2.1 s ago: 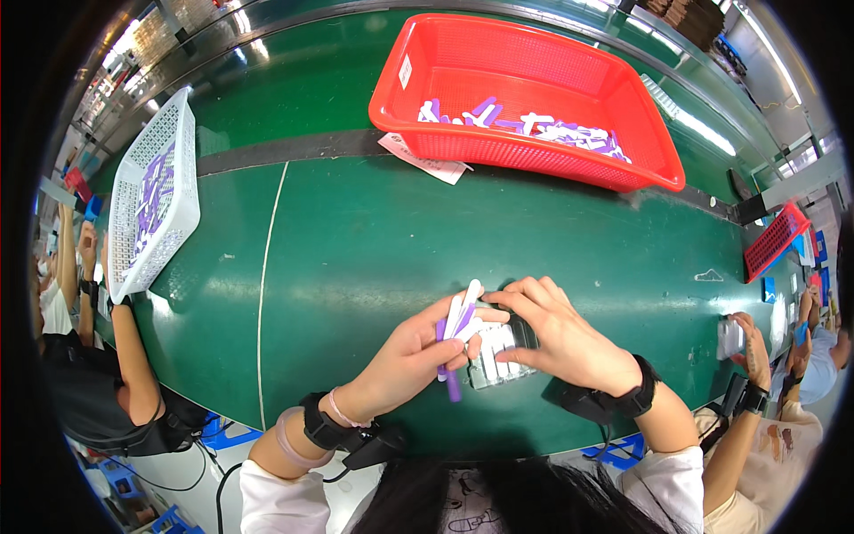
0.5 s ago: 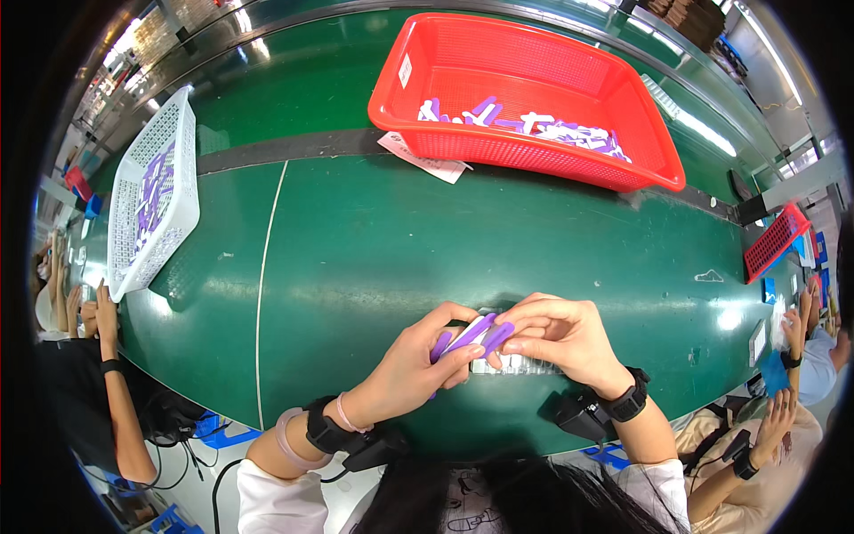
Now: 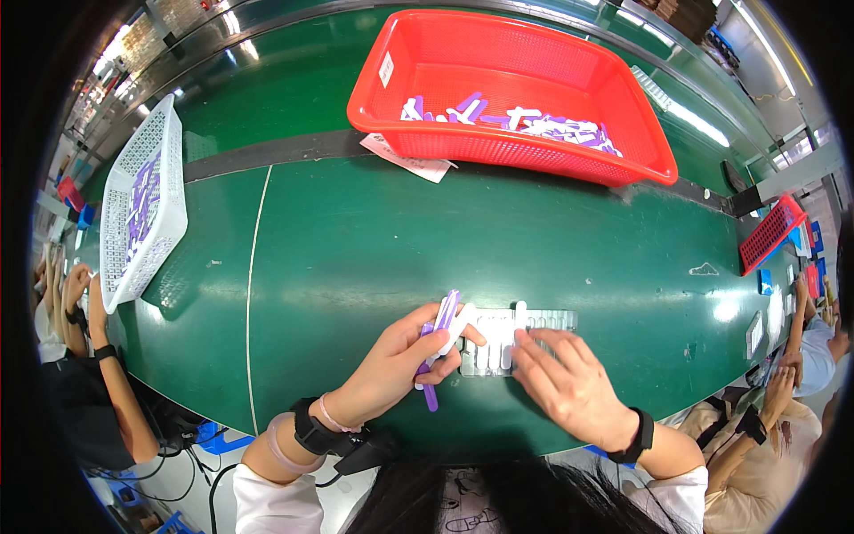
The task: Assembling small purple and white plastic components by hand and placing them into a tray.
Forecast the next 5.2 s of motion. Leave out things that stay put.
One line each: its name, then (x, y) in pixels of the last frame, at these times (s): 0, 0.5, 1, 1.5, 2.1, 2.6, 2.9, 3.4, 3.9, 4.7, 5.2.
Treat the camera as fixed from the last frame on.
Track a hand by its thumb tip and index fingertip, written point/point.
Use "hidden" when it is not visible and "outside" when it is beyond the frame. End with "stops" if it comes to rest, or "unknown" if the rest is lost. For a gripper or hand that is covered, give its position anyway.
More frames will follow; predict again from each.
bunch of purple and white plastic sticks: (442, 336) (451, 335) (460, 341) (457, 337) (446, 330) (463, 353) (447, 344) (469, 360) (455, 351) (465, 348) (459, 352)
left hand: (450, 327)/(469, 319) (464, 343)/(468, 337) (467, 348)/(480, 339) (465, 347)/(472, 331) (462, 338)/(466, 323) (472, 357)/(476, 352) (459, 341)/(479, 335) (472, 367)/(495, 349) (471, 359)/(491, 352) (470, 354)/(472, 361) (474, 359)/(477, 367)
right hand: (534, 379)/(524, 351) (547, 368)/(545, 305) (496, 335)/(491, 332) (500, 351)/(485, 328) (543, 371)/(525, 339) (507, 351)/(505, 337) (556, 356)/(550, 336) (502, 360)/(498, 327) (520, 375)/(504, 350) (531, 386)/(541, 348) (549, 324)/(549, 310)

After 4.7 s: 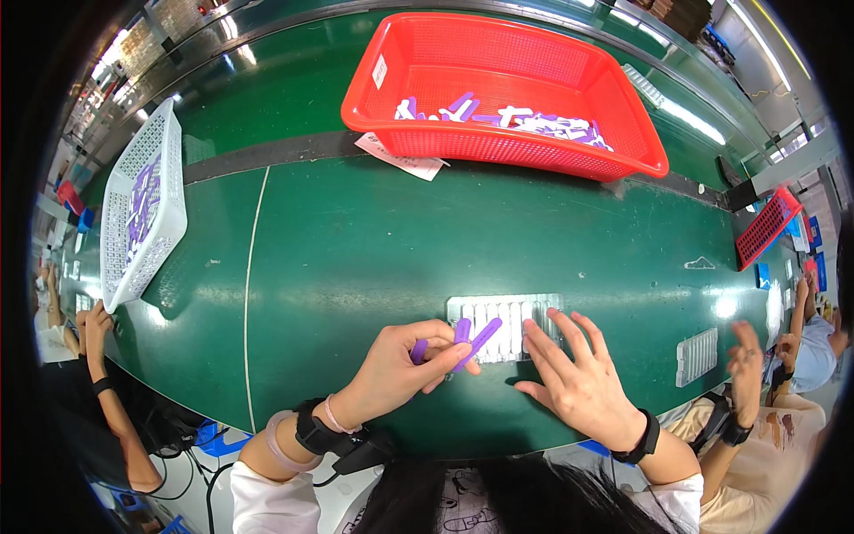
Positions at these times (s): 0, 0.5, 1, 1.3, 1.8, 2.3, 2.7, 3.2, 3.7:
clear plastic slotted tray: (504, 328) (504, 328) (506, 328) (507, 327) (507, 327) (583, 306) (705, 276) stops
clear plastic slotted tray: (697, 358) (697, 358) (697, 358) (697, 358) (697, 358) (697, 358) (690, 359) (559, 342) (521, 341)
bunch of purple and white plastic sticks: (459, 343) (453, 347) (464, 343) (461, 345) (443, 336) (447, 342) (442, 330) (445, 334) (420, 345)
left hand: (464, 350)/(466, 357) (468, 354)/(471, 363) (468, 353)/(470, 360) (468, 353)/(472, 356) (456, 339)/(470, 333) (460, 345)/(465, 353) (450, 332)/(460, 338) (454, 338)/(459, 341) (439, 328)/(460, 302)
right hand: (527, 382)/(536, 344) (543, 319)/(543, 305) (542, 328)/(550, 266) (509, 345)/(503, 330) (556, 366)/(551, 346) (621, 333)/(621, 255) (705, 385)/(694, 326) (571, 372)/(573, 300) (503, 308)/(505, 304)

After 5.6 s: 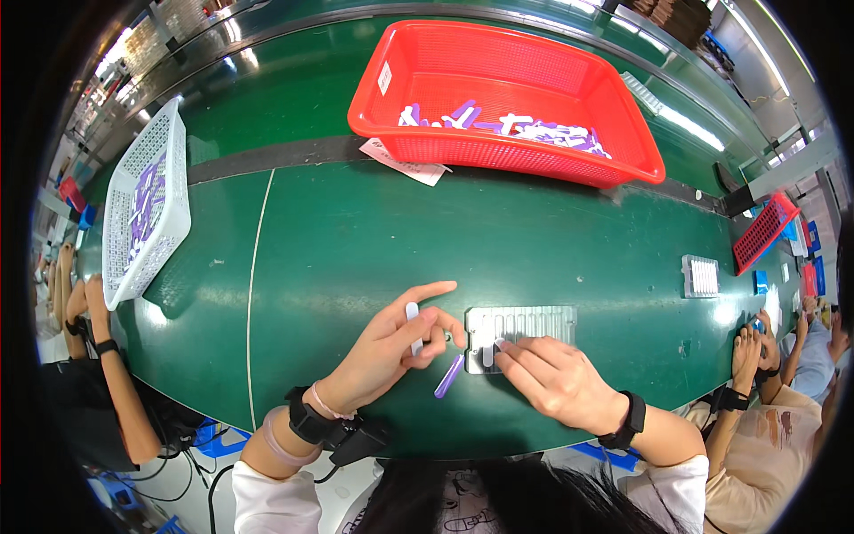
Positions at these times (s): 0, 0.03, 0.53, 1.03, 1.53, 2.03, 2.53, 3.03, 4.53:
bunch of purple and white plastic sticks: (414, 328) (413, 329) (456, 335) hidden hidden hidden hidden hidden hidden
purple and white plastic stick: (450, 376) (450, 376) (450, 376) (458, 357) (464, 378) (504, 396) (523, 309) hidden hidden
left hand: (432, 312)/(458, 288) (431, 312)/(457, 287) (461, 341)/(489, 333) (451, 388)/(447, 356) (439, 394)/(444, 377) (494, 403)/(492, 392) (432, 332)/(438, 303) (385, 215)/(387, 163) (411, 108)/(402, 74)
right hand: (519, 374)/(504, 354) (518, 376)/(504, 357) (506, 357)/(505, 331) (541, 338)/(530, 320) (539, 381)/(517, 356) (520, 395)/(502, 370) (526, 315)/(527, 285) (573, 243)/(586, 191) (606, 177)/(609, 145)

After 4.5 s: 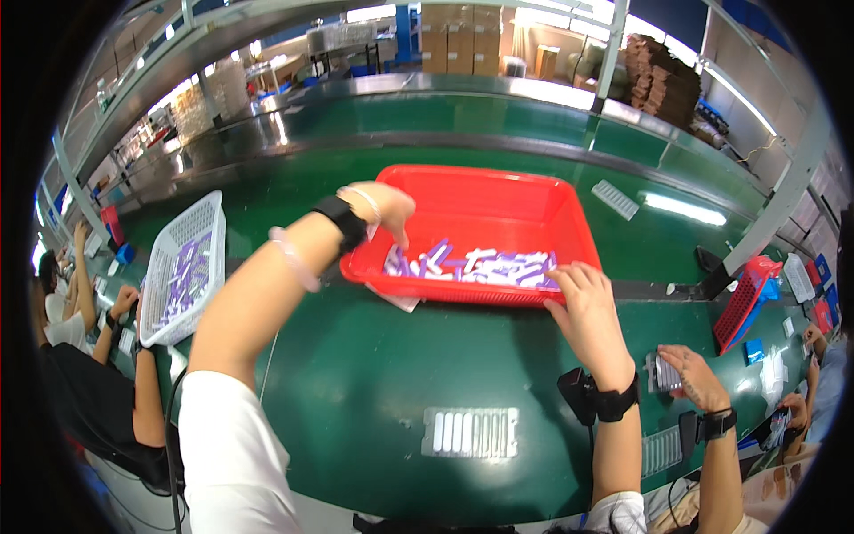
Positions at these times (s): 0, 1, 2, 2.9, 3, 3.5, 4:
bunch of purple and white plastic sticks: hidden (504, 238) (511, 331) (432, 424) (433, 429) (430, 433) (417, 421)
left hand: (400, 251)/(397, 219) (478, 246)/(478, 238) (527, 331)/(532, 345) (442, 438)/(448, 428) (439, 439)/(445, 431) (440, 441)/(441, 438) (433, 427)/(439, 427)
right hand: (552, 301)/(553, 273) (583, 303)/(572, 287) (547, 280)/(539, 236) (458, 435)/(457, 408) (457, 436)/(457, 415) (461, 438)/(460, 418) (500, 426)/(498, 419)

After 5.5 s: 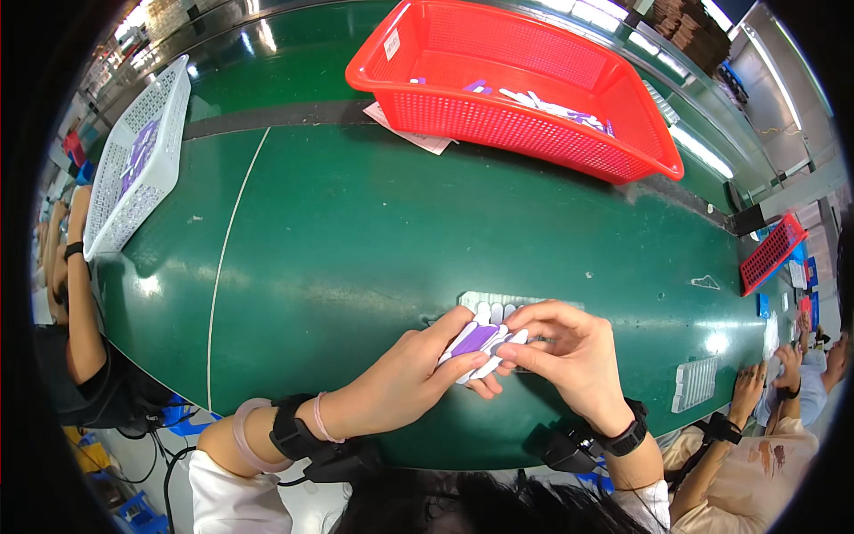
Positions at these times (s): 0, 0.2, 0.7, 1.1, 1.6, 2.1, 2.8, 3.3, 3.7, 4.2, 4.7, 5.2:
clear plastic slotted tray: (518, 324) (518, 324) (518, 324) (518, 324) (518, 324) (518, 324) (518, 324) (518, 324) (518, 324) (501, 321) stops
bunch of purple and white plastic sticks: (478, 347) (480, 347) (483, 336) (457, 324) (455, 306) (424, 275) (429, 279) (440, 297) (458, 321) (473, 326) (472, 321) (451, 310)
purple and white plastic stick: hidden (444, 395) (444, 395) (444, 395) (444, 395) (454, 414) (548, 327) (547, 321) (545, 327) (524, 327) hidden hidden
left hand: (483, 354)/(489, 340) (488, 356)/(490, 343) (488, 338)/(501, 320) (474, 321)/(494, 306) (466, 302)/(485, 295) (437, 262)/(455, 257) (441, 267)/(459, 260) (455, 290)/(473, 282) (475, 324)/(492, 312) (496, 354)/(500, 338) (490, 340)/(502, 326) (471, 322)/(486, 317)
right hand: (506, 347)/(505, 320) (504, 346)/(500, 321) (516, 335)/(510, 314) (543, 319)/(549, 302) (483, 391)/(482, 349) (498, 426)/(492, 409) (570, 343)/(562, 322) (576, 354)/(559, 332) (576, 369)/(556, 339) (529, 359)/(540, 287) (513, 325)/(511, 302) (560, 294)/(557, 285)

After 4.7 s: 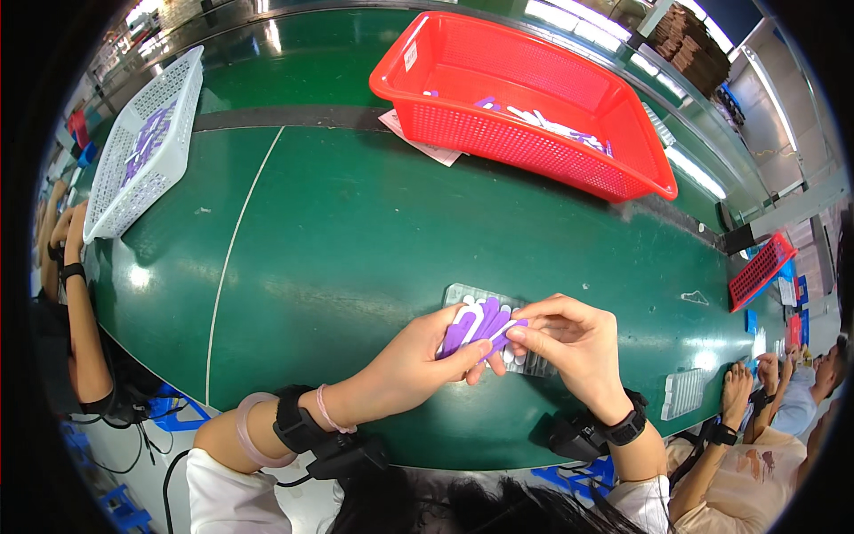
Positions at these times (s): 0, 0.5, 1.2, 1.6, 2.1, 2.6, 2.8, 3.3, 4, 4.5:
clear plastic slotted tray: (500, 330) (500, 330) (499, 323) (500, 323) (500, 323) (500, 323) (500, 323) (614, 316) (693, 314) (693, 314)
clear plastic slotted tray: (683, 394) (683, 394) (683, 394) (683, 394) (683, 394) (683, 394) (683, 394) (683, 394) (603, 374) (535, 358)
bunch of purple and white plastic sticks: (476, 330) (458, 319) (468, 325) (479, 340) (477, 342) (461, 317) (456, 315) (457, 329) (468, 324) (470, 330)
left hand: (494, 348)/(505, 336) (477, 330)/(490, 327) (479, 340)/(494, 328) (496, 356)/(509, 348) (495, 359)/(505, 354) (481, 331)/(491, 326) (475, 328)/(487, 325) (469, 338)/(487, 327) (487, 336)/(483, 341) (491, 342)/(499, 336)
right hand: (515, 335)/(513, 313) (559, 307)/(556, 299) (539, 372)/(548, 280) (528, 340)/(526, 324) (529, 365)/(517, 340) (564, 367)/(553, 342) (566, 380)/(554, 353) (639, 343)/(646, 266) (615, 411)/(632, 334) (524, 336)/(514, 318)

